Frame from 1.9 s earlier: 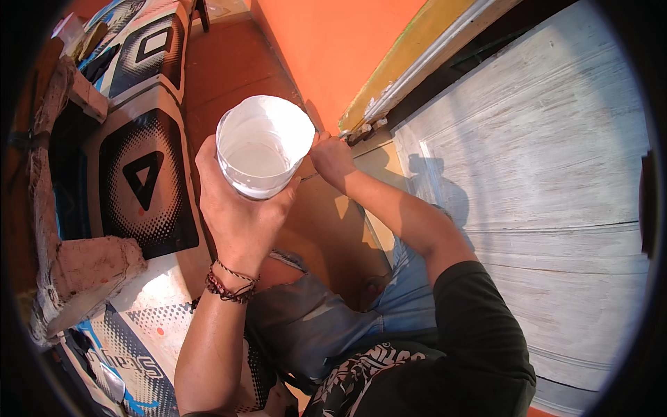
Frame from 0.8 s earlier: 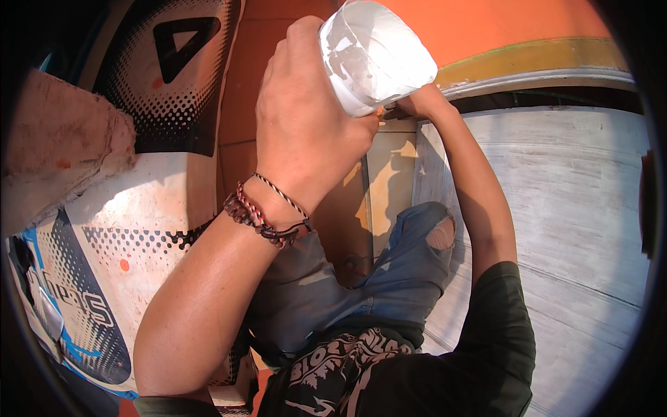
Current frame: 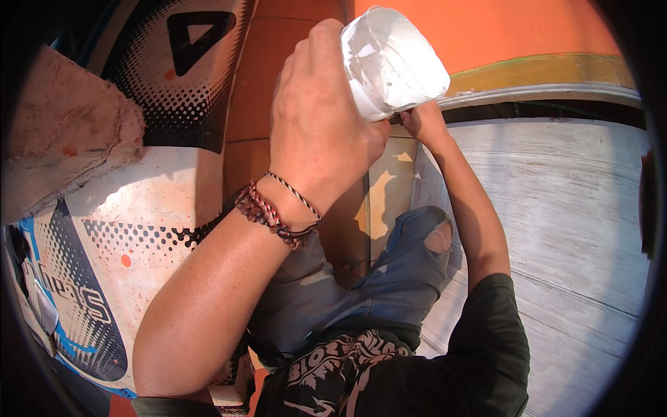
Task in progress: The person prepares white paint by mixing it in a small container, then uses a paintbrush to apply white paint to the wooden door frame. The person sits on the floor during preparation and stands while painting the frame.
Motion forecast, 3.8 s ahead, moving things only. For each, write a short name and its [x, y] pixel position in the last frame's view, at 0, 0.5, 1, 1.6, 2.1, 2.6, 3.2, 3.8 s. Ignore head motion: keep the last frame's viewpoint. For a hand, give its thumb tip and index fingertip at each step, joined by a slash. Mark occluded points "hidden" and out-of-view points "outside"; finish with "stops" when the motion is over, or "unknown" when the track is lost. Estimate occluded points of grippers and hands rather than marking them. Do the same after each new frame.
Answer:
white plastic paint cup: [393, 64] [394, 63] [392, 61] [375, 65] [373, 65] [368, 66] [361, 64] hidden
left hand: [366, 108]/[346, 38] [371, 110]/[347, 37] [376, 104]/[347, 33] [381, 109]/[339, 32] [382, 108]/[338, 31] [369, 109]/[335, 29] [365, 110]/[329, 29] unknown
right hand: [405, 108]/[401, 101] [404, 108]/[401, 101] [406, 101]/[405, 95] [372, 139]/[375, 135] [365, 127]/[369, 124] [364, 125]/[370, 120] [371, 124]/[379, 119] [354, 135]/[358, 130]

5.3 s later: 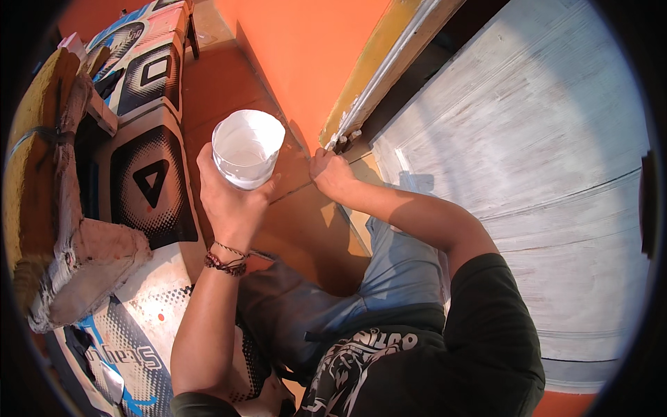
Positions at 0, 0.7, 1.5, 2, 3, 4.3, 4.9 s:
small red-handled paintbrush: [333, 146] [339, 146] [319, 164] [315, 155] [334, 175] [334, 160] [329, 160]
right hand: [321, 170]/[321, 161] [332, 167]/[332, 160] [304, 177]/[308, 169] [297, 168]/[301, 158] [331, 189]/[331, 184] [329, 180]/[327, 172] [326, 181]/[322, 175]

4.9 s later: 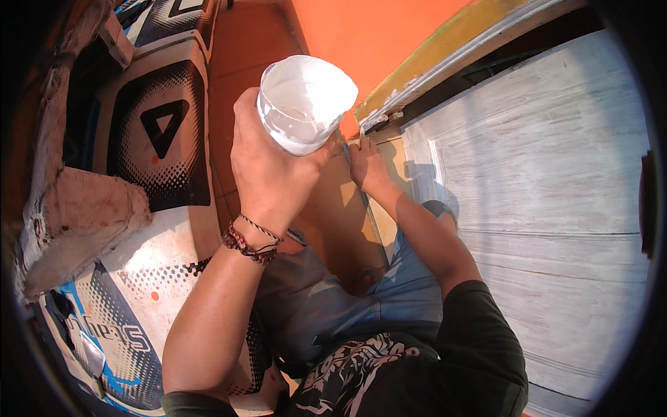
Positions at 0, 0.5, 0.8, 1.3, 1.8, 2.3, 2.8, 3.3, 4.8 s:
white plastic paint cup: [304, 104] [296, 93] [295, 99] [301, 97] [299, 98] [299, 97] [293, 95] [293, 98] [278, 101]
small red-handled paintbrush: [362, 137] [371, 120] [363, 119] [368, 119] [373, 118] [379, 117] [407, 119] [406, 125] [382, 154]
left hand: [327, 139]/[269, 89] [315, 131]/[254, 88] [318, 126]/[250, 84] [311, 117]/[254, 88] [329, 118]/[263, 80] [315, 123]/[253, 87] [313, 129]/[253, 91] [319, 129]/[257, 90] [317, 138]/[252, 92]
right hand: [354, 158]/[351, 151] [371, 123]/[376, 120] [361, 115]/[366, 110] [351, 114]/[352, 109] [360, 122]/[361, 118] [380, 118]/[383, 112] [414, 119]/[414, 116] [410, 123]/[411, 121] [392, 152]/[390, 154]

